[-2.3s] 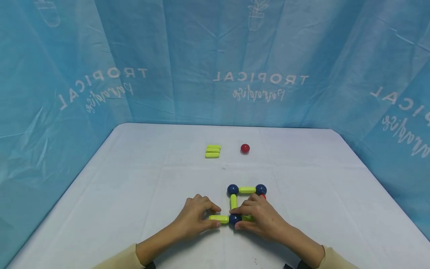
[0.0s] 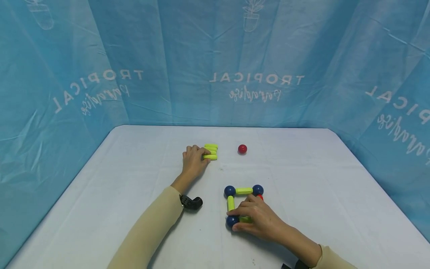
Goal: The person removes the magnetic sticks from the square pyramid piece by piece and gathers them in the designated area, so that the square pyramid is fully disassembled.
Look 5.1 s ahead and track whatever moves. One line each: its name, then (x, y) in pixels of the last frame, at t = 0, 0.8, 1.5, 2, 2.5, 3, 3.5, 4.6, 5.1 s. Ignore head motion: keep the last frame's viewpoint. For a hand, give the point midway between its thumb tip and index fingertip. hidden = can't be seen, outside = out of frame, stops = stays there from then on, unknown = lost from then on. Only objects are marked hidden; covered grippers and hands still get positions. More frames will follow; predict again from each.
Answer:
blue magnetic ball: (232, 222) (232, 222) (230, 219) (229, 219) (229, 219) (227, 220) (209, 206) (211, 201) (213, 199)
yellow-green magnetic stick: (231, 204) (231, 204) (229, 203) (228, 201) (228, 201) (227, 202) (220, 196) (224, 196) (229, 198)
blue magnetic ball: (230, 192) (230, 192) (229, 189) (228, 189) (228, 189) (228, 190) (229, 187) (236, 191) (242, 196)
blue magnetic ball: (258, 191) (258, 191) (256, 189) (256, 189) (256, 189) (256, 189) (257, 189) (266, 189) (274, 197)
red magnetic ball: hidden (264, 219) (261, 218) (260, 218) (260, 218) (260, 218) (264, 219) hidden (280, 230)
yellow-green magnetic stick: (246, 220) (249, 221) (245, 219) (244, 219) (244, 220) (244, 220) (249, 223) (260, 224) (263, 233)
left hand: (205, 156) (205, 156) (221, 209) (229, 218) (230, 219) (227, 219) (207, 204) (214, 201) (215, 199)
right hand: (225, 221) (244, 220) (242, 219) (241, 219) (242, 220) (243, 220) (247, 222) (224, 194) (228, 199)

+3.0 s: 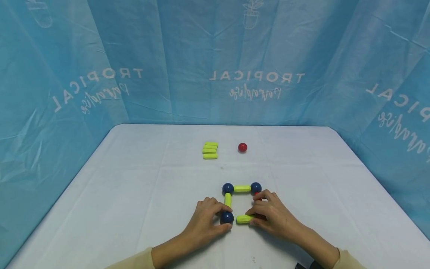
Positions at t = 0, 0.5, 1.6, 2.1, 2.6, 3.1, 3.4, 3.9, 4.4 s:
blue magnetic ball: (227, 218) (209, 204) (211, 200) (213, 198) (204, 196) (221, 160) (227, 150) stops
yellow-green magnetic stick: (228, 201) (220, 195) (225, 195) (229, 197) (235, 198) (233, 199) (232, 201) stops
blue magnetic ball: (228, 189) (229, 185) (236, 189) (242, 194) (249, 195) (247, 197) stops
yellow-green magnetic stick: (242, 188) (243, 187) hidden hidden hidden hidden hidden hidden (256, 199)
blue magnetic ball: (256, 188) (257, 188) (266, 188) (275, 196) (282, 198) (280, 198) (279, 198) (277, 198) hidden
red magnetic ball: (260, 217) (264, 217) hidden (281, 229) (287, 231) (286, 231) (286, 232) (285, 233) (289, 230)
yellow-green magnetic stick: (245, 219) (249, 221) (260, 222) (264, 232) (270, 233) (271, 235) stops
left hand: (227, 217) (207, 202) (215, 200) (215, 198) (206, 196) (218, 159) (224, 148) stops
right hand: (243, 218) (247, 220) (224, 192) (228, 198) (233, 198) (233, 199) (231, 200) (230, 200) (237, 198)

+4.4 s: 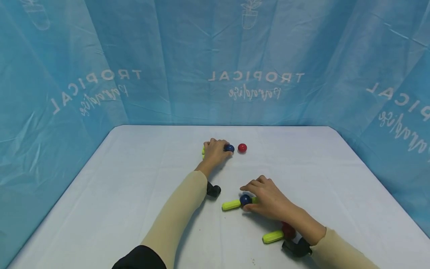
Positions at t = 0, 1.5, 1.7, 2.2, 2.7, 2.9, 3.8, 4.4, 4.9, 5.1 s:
yellow-green magnetic stick: (231, 205) (231, 203) (231, 203) (230, 204) (200, 176) (188, 159) (184, 147) stops
blue magnetic ball: (245, 200) (246, 201) (246, 202) (245, 202) (245, 202) (245, 201) (244, 201) (244, 202) (233, 201) (227, 203)
yellow-green magnetic stick: (255, 200) (256, 201) (256, 201) (256, 201) (256, 201) (256, 201) (257, 200) (258, 200) (248, 201) (242, 202)
blue magnetic ball: hidden hidden hidden hidden hidden hidden hidden (271, 199) (261, 200) (255, 201)
red magnetic stick: hidden hidden hidden hidden hidden hidden hidden (281, 219) (270, 219) (264, 221)
red magnetic ball: (289, 231) (289, 232) (289, 232) (289, 232) (289, 232) (289, 232) (289, 232) (288, 231) (275, 233) (269, 234)
yellow-green magnetic stick: (273, 237) (273, 237) (273, 237) (273, 237) (273, 237) (273, 237) (273, 237) (272, 237) (258, 237) (252, 240)
left hand: (226, 148) (228, 203) (228, 203) (227, 203) (197, 175) (186, 159) (181, 146) (180, 144) (205, 171) (220, 193)
right hand: (237, 199) (238, 202) (239, 202) (238, 202) (239, 202) (238, 202) (241, 199) (255, 201) (244, 202) (239, 203)

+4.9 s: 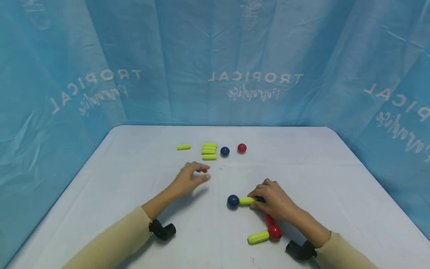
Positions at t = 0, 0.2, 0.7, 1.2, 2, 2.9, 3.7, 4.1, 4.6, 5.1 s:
blue magnetic ball: (233, 201) (227, 203) (224, 205) (222, 204) (235, 153) stops
yellow-green magnetic stick: (248, 200) (242, 202) (239, 203) (239, 204) (243, 203) (243, 204) (243, 205) (239, 203) stops
blue magnetic ball: (261, 200) (255, 201) (252, 202) (251, 202) (256, 202) (257, 201) (258, 201) (253, 201) stops
red magnetic stick: (269, 219) (264, 220) (260, 222) (260, 222) (265, 221) (265, 222) (265, 220) (263, 219) (265, 222) (266, 222)
red magnetic ball: (275, 232) (269, 234) (266, 235) (266, 236) (270, 234) (270, 234) (272, 234) (271, 233) (274, 233) (277, 233)
yellow-green magnetic stick: (258, 237) (253, 239) (249, 241) (249, 242) (253, 240) (253, 241) (257, 241) (256, 242) (261, 244) (266, 245)
left hand: (205, 171) (220, 193) (225, 203) (222, 203) (232, 152) (232, 151) (227, 168) (233, 203) stops
right hand: (244, 202) (239, 203) (236, 205) (237, 205) (240, 204) (241, 201) (248, 201) (245, 201) stops

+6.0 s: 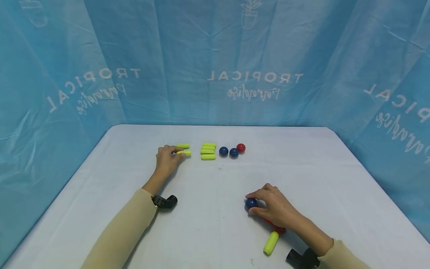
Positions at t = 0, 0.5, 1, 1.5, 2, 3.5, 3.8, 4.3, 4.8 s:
blue magnetic ball: (251, 204) (251, 204) (251, 204) (241, 205) (229, 207) (217, 206) (221, 186) (243, 157) (243, 153)
red magnetic stick: (267, 221) (267, 221) (263, 214) (255, 209) (243, 208) stops
red magnetic ball: (280, 230) (280, 230) hidden hidden hidden hidden hidden hidden (259, 210)
yellow-green magnetic stick: (271, 244) (271, 244) (271, 243) (273, 234) (264, 228) stops
left hand: (180, 152) (178, 150) (178, 149) (179, 151) (223, 200) (218, 206) (220, 185) (241, 155) (241, 152)
right hand: (243, 204) (242, 204) (255, 213) (251, 210) (238, 208) stops

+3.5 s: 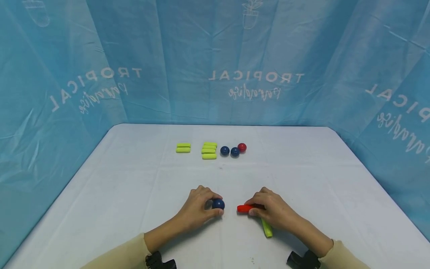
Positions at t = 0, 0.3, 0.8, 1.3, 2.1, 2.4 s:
blue magnetic ball: (218, 205) (222, 186) (245, 157) stops
left hand: (219, 205) (222, 184) (242, 155) (242, 152) (243, 152) (239, 153)
right hand: (241, 209) (241, 209) (241, 209) (241, 209) (251, 209) (250, 206)

